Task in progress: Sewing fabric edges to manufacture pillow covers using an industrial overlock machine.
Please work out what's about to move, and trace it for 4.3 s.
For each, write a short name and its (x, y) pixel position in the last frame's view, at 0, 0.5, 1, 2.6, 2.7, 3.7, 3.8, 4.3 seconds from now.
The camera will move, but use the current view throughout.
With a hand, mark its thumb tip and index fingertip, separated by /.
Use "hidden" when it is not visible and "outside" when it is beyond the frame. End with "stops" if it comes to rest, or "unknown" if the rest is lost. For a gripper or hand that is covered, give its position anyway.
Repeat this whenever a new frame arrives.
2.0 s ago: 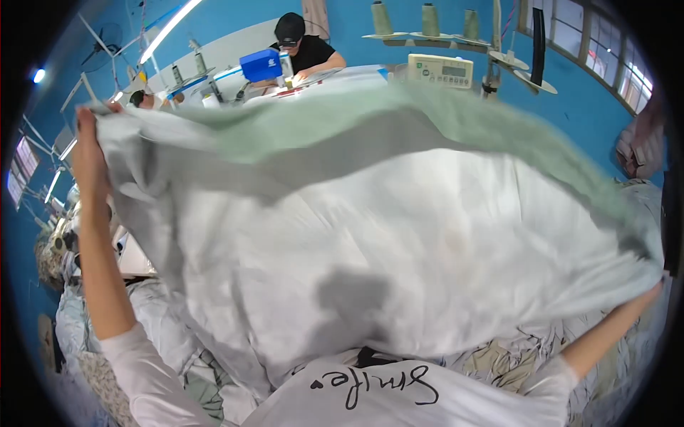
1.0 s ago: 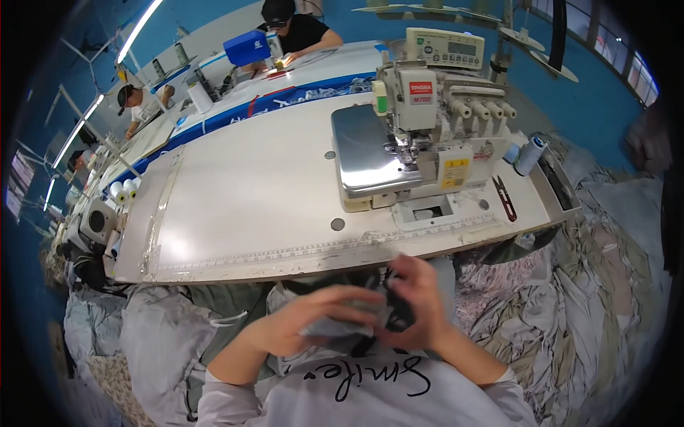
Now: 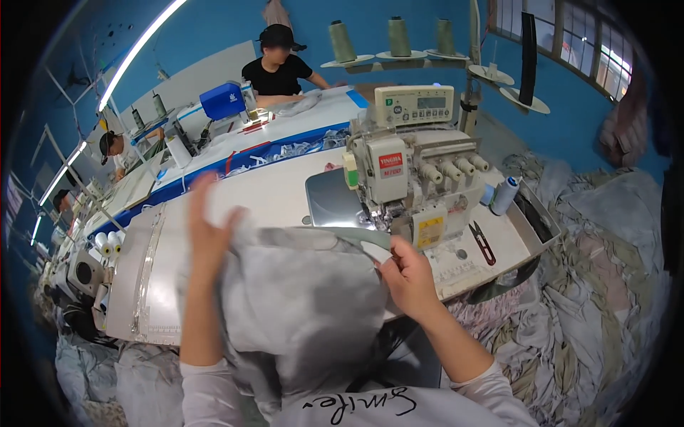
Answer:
light grey and green fabric cover: (305, 304) (315, 306) (324, 304) (333, 301) (334, 300) (328, 286) (331, 286) (314, 274)
left hand: (240, 211)/(217, 179) (351, 254)/(349, 242) (364, 245)/(363, 234) (343, 274)/(370, 261) (344, 272)/(369, 260) (284, 347)/(280, 342) (272, 333)/(268, 331) (212, 245)/(208, 252)
right hand: (379, 259)/(375, 251) (387, 265)/(385, 243) (384, 251)/(395, 246) (390, 277)/(390, 280) (390, 276)/(389, 278) (391, 264)/(390, 271) (391, 263)/(390, 270) (390, 263)/(395, 276)

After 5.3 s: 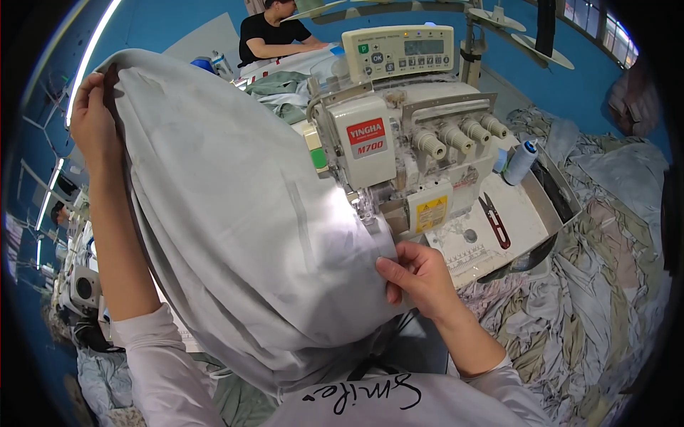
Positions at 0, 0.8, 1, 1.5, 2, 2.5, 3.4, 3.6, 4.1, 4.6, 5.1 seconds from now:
light grey and green fabric cover: (256, 230) (285, 273) (272, 258) (292, 266) (281, 270) (254, 237) (275, 258) (281, 258) (291, 251) (281, 259) (257, 233)
left hand: (97, 86)/(105, 74) (160, 211)/(159, 204) (141, 147)/(139, 139) (279, 313)/(267, 293) (165, 194)/(162, 195) (130, 86)/(126, 85) (219, 290)/(220, 280) (179, 241)/(179, 227) (197, 210)/(187, 196) (180, 218)/(177, 213) (118, 110)/(111, 107)
right hand: (381, 265)/(386, 271) (384, 259)/(392, 269) (384, 261)/(392, 272) (383, 262)/(385, 267) (384, 260)/(389, 268) (385, 261)/(401, 273) (384, 260)/(391, 267) stops

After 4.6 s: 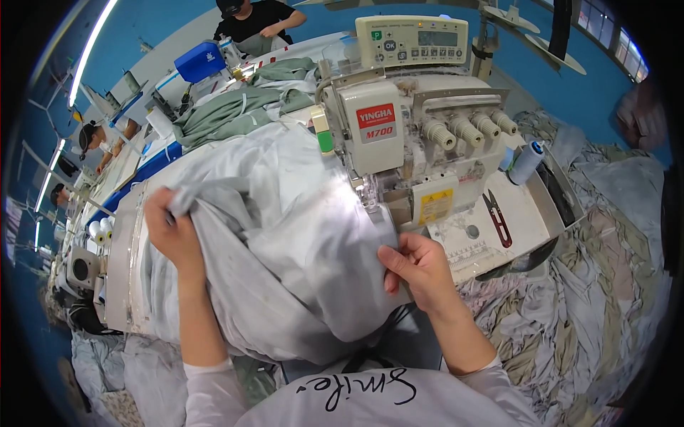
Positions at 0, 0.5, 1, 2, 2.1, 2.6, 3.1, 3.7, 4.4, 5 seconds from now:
light grey and green fabric cover: (278, 246) (254, 217) (297, 227) (277, 239) (277, 239) (265, 223) (242, 194) (259, 220) (265, 220) (252, 220)
left hand: (176, 200)/(173, 195) (118, 90)/(111, 86) (250, 233)/(238, 202) (177, 139)/(176, 141) (175, 130)/(173, 132) (140, 75)/(137, 77) (108, 21)/(102, 24) (360, 269)/(388, 242) (348, 266)/(363, 254) (326, 233)/(347, 217)
right hand: (384, 252)/(387, 258) (384, 253)/(390, 258) (385, 252)/(394, 261) (384, 253)/(385, 258) (384, 253)/(386, 258) (385, 252)/(385, 257) (384, 254)/(385, 257) (387, 248)/(384, 256) (384, 254)/(389, 255) (330, 362)/(327, 345)

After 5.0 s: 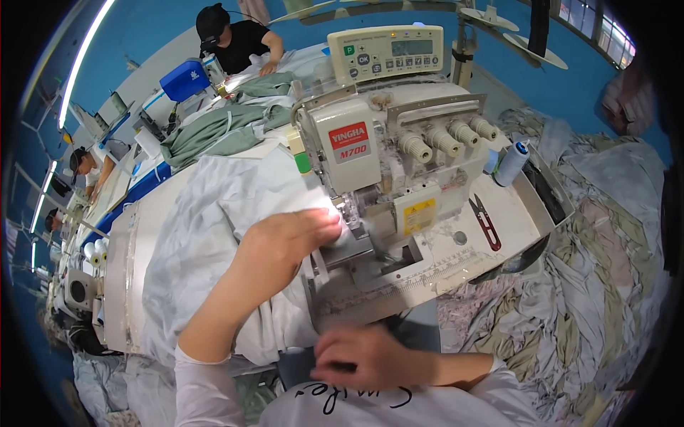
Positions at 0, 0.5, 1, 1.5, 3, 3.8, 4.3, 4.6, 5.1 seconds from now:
light grey and green fabric cover: (240, 240) (233, 267) (279, 300) (242, 283) (285, 285) (272, 276) (244, 241) (241, 219) (262, 257)
left hand: (313, 250)/(332, 233) (277, 217)/(286, 203) (280, 230)/(286, 217) (290, 274)/(294, 259) (259, 318)/(254, 314) (145, 252)/(135, 247) (98, 146)/(81, 150) (98, 43)/(92, 47) (195, 138)/(187, 137)
right hand: (325, 374)/(322, 357) (345, 372)/(358, 372) (438, 360)/(433, 340) (346, 358)/(358, 353) (368, 267)/(373, 275) stops

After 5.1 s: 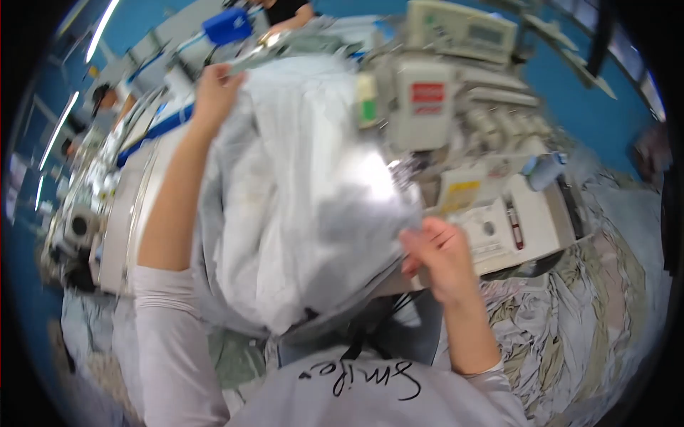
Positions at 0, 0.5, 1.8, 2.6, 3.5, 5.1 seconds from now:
light grey and green fabric cover: (294, 203) (305, 231) (346, 253) (306, 260) (291, 230) (294, 168)
left hand: (241, 72)/(232, 71) (289, 329)/(281, 322) (509, 340)/(529, 321) (392, 365)/(403, 339) (158, 132)/(147, 105) (149, 4)/(150, 13)
right hand: (406, 234)/(412, 239) (432, 217)/(429, 214) (463, 196)/(449, 194) (413, 222)/(420, 232) (405, 230)/(404, 236) (405, 236)/(422, 249)

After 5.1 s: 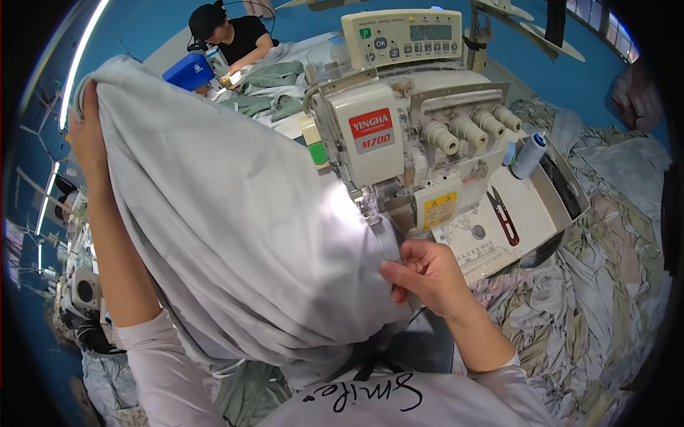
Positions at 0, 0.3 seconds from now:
left hand: (92, 87)/(97, 91) (88, 43)/(84, 54)

